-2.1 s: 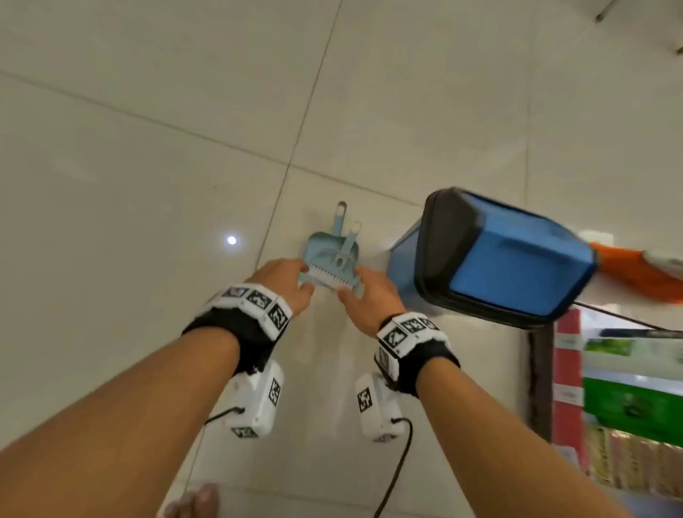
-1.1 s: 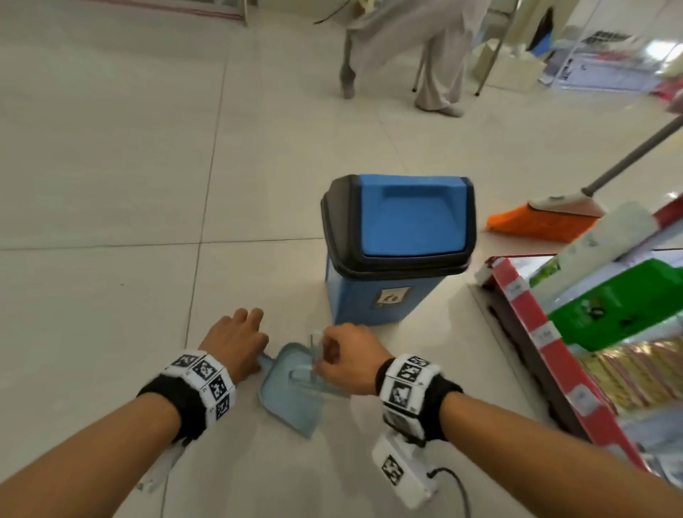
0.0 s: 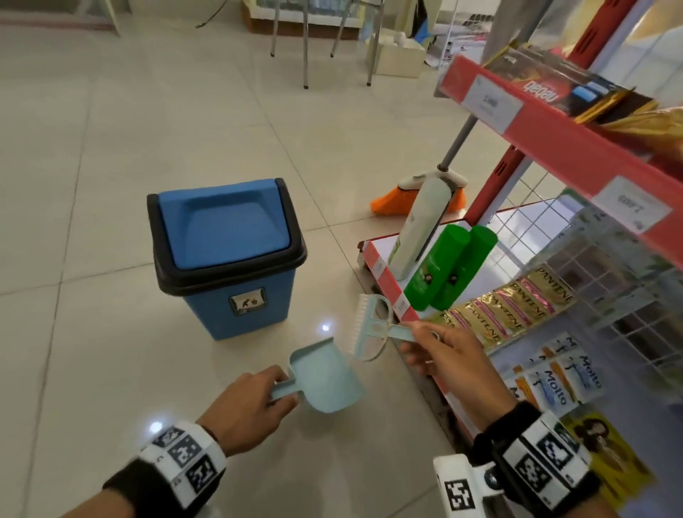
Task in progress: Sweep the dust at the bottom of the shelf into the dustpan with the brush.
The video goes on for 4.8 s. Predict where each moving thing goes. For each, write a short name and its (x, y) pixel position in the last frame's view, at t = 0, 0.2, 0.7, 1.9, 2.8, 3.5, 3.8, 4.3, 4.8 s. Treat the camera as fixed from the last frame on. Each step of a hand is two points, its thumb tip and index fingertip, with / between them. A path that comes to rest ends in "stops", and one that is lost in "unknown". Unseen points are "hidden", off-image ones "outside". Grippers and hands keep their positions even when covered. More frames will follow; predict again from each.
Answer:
small light blue dustpan: (321, 377) (323, 372) (333, 361) (316, 386) (316, 382) (316, 376) (313, 377) (318, 377) (319, 384)
small light blue hand brush: (380, 329) (376, 309) (356, 278) (372, 314) (370, 314) (356, 296) (359, 295) (346, 289) (367, 343)
left hand: (298, 392)/(288, 394) (303, 374)/(295, 385) (311, 361)/(308, 369) (294, 396)/(283, 410) (296, 396)/(292, 401) (295, 386)/(291, 392) (292, 388)/(288, 393) (292, 383)/(292, 389) (291, 392)/(290, 398)
right hand: (414, 324)/(397, 327) (396, 320)/(386, 309) (366, 296)/(363, 292) (391, 330)/(386, 335) (387, 324)/(383, 312) (367, 300)/(369, 305) (374, 306)/(373, 315) (364, 295)/(366, 304) (384, 335)/(389, 350)

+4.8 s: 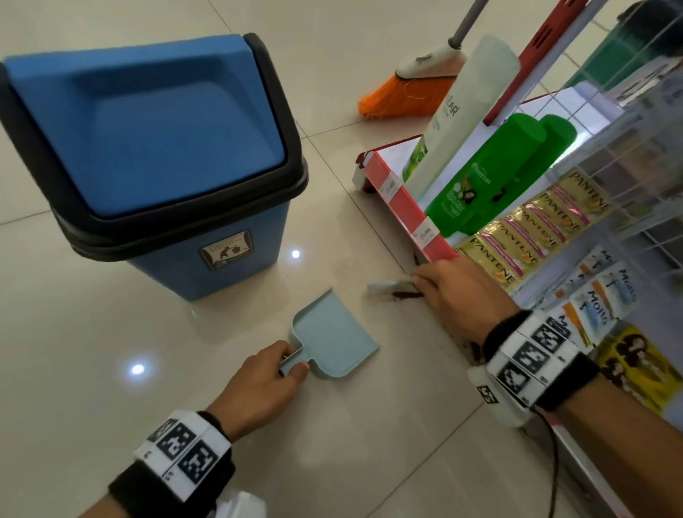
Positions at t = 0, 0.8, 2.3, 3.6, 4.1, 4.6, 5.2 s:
small light blue dustpan: (331, 336) (343, 334) (336, 344) (343, 330) (340, 342) (342, 344) (329, 352)
small light blue hand brush: (393, 286) (389, 254) (393, 284) (410, 267) (429, 308) (432, 315) (417, 319)
left hand: (305, 357)/(303, 363) (316, 358)/(315, 369) (313, 364)/(307, 372) (321, 349)/(316, 355) (320, 361)/(313, 367) (319, 365)/(313, 369) (305, 372)/(299, 380)
right hand: (412, 273)/(416, 290) (406, 255)/(401, 230) (428, 292)/(411, 278) (426, 287)/(430, 292) (450, 318)/(450, 322) (455, 329)/(456, 330) (447, 329)/(429, 316)

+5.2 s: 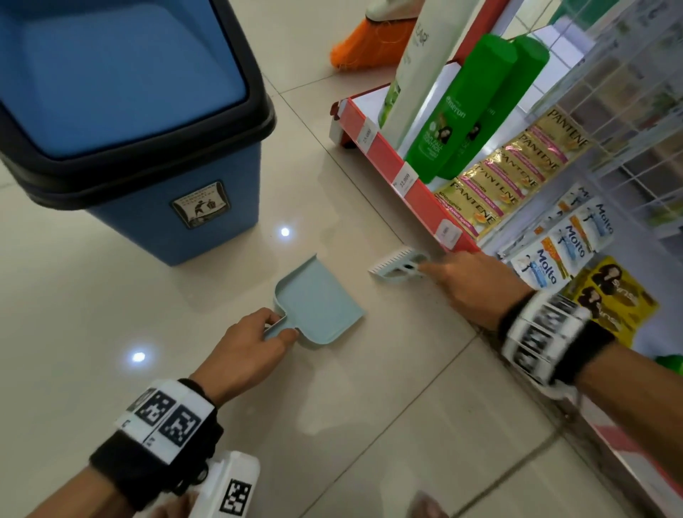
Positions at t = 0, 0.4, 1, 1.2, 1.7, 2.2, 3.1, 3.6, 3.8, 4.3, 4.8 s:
small light blue dustpan: (316, 302) (324, 309) (325, 310) (321, 310) (334, 314) (349, 308) (358, 307) (353, 310) (363, 309) (352, 306) (340, 308)
small light blue hand brush: (401, 266) (357, 223) (381, 238) (371, 246) (380, 252) (444, 303) (443, 273) (449, 303) (437, 265) (436, 282) (417, 290)
left hand: (294, 322)/(288, 331) (301, 327)/(296, 336) (303, 329)/(296, 339) (299, 331)/(292, 339) (311, 333)/(303, 344) (327, 326)/(320, 334) (338, 325)/(329, 329) (331, 328)/(324, 330) (342, 327)/(334, 333) (332, 325)/(324, 330) (318, 329)/(312, 333)
right hand: (430, 272)/(413, 262) (393, 232)/(366, 215) (419, 247)/(396, 233) (410, 250)/(380, 238) (419, 252)/(394, 241) (469, 307)/(446, 300) (459, 295)/(459, 294) (468, 314)/(468, 319) (465, 288)/(460, 285) (460, 297)/(456, 293) (452, 303)/(428, 290)

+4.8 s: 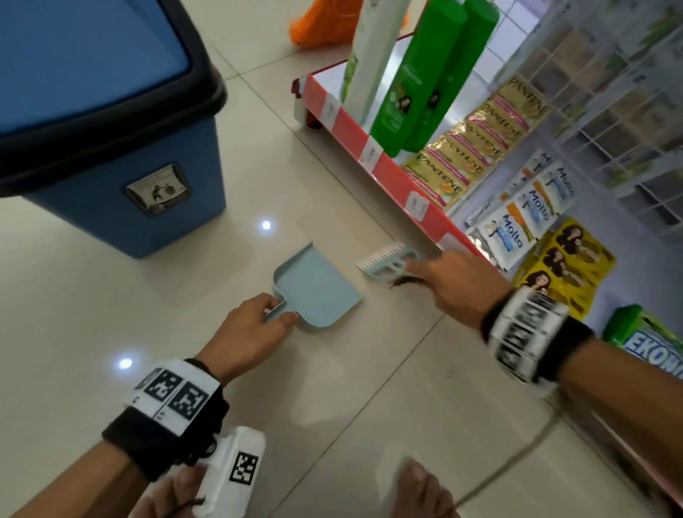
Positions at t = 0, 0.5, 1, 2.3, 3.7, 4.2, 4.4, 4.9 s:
small light blue dustpan: (315, 287) (327, 293) (322, 285) (297, 253) (322, 284) (333, 301) (355, 312) (359, 328)
small light blue hand brush: (391, 264) (380, 249) (416, 264) (326, 170) (385, 248) (433, 295) (456, 308) (472, 315)
left hand: (293, 309)/(288, 314) (307, 312)/(300, 321) (302, 303)/(296, 308) (283, 274)/(270, 294) (303, 302)/(296, 309) (312, 315)/(303, 330) (330, 326)/(323, 342) (335, 348)/(325, 362)
right hand: (425, 273)/(401, 263) (420, 261)/(393, 240) (448, 271)/(423, 259) (353, 183)/(349, 185) (416, 242)/(393, 242) (468, 312)/(445, 294) (492, 325)/(465, 302) (507, 350)/(488, 336)

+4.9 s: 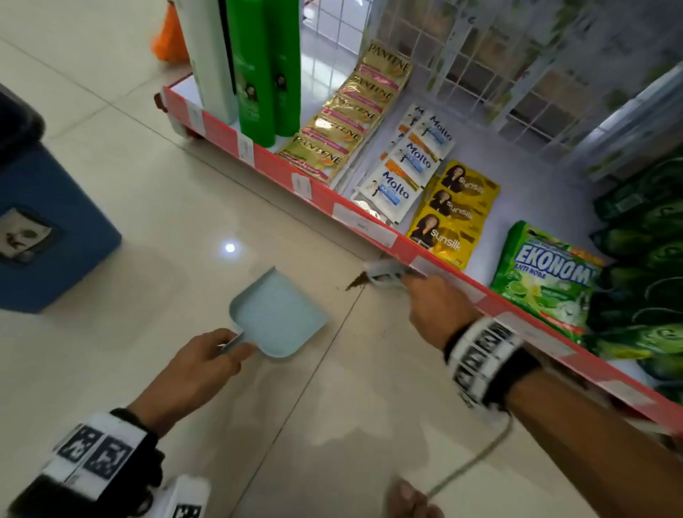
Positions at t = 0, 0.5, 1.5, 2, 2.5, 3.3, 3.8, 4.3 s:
small light blue dustpan: (274, 315) (283, 330) (303, 339) (254, 332) (244, 335) (250, 359) (256, 374) (301, 359)
small light blue hand brush: (385, 273) (329, 260) (415, 311) (263, 222) (324, 259) (309, 284) (405, 328) (362, 310)
left hand: (252, 341)/(247, 357) (264, 358)/(258, 376) (281, 364)/(269, 384) (234, 361)/(228, 381) (222, 363)/(217, 385) (219, 385)/(212, 410) (222, 396)/(217, 422) (271, 373)/(262, 399)
right hand: (420, 295)/(405, 288) (364, 272)/(342, 254) (452, 318)/(425, 304) (290, 225)/(272, 216) (354, 255)/(334, 254) (350, 286)/(322, 272) (450, 327)/(413, 321) (408, 307)/(372, 297)

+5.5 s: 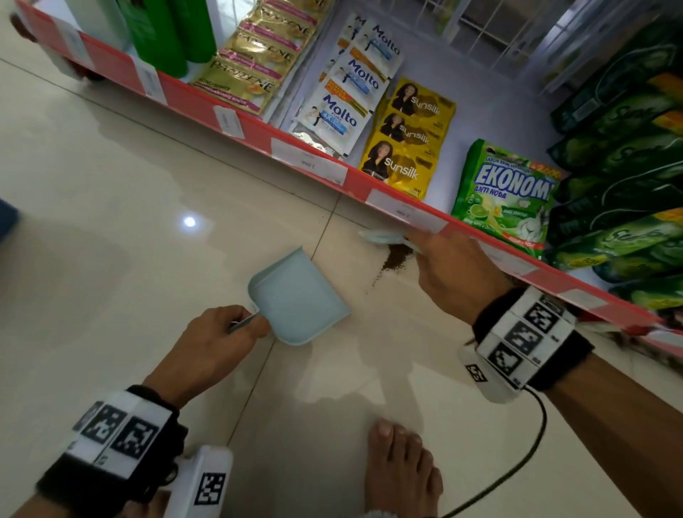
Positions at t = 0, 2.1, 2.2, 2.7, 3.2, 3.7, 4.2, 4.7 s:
small light blue dustpan: (296, 299) (307, 328) (312, 326) (335, 307) (296, 317) (358, 310) (384, 321) (397, 314)
small light blue hand brush: (386, 238) (436, 294) (423, 287) (453, 298) (359, 297) (446, 260) (450, 276) (462, 286)
left hand: (266, 314)/(255, 337) (274, 352)/(258, 374) (286, 348)/(280, 371) (304, 326)/(299, 344) (261, 319)/(258, 341) (327, 318)/(318, 340) (352, 331)/(342, 350) (367, 328)/(361, 343)
right hand: (424, 257)/(408, 247) (481, 299)/(441, 286) (467, 292)/(433, 275) (508, 308)/(466, 287) (415, 301)/(370, 285) (483, 293)/(468, 253) (471, 303)/(461, 281) (478, 308)/(471, 292)

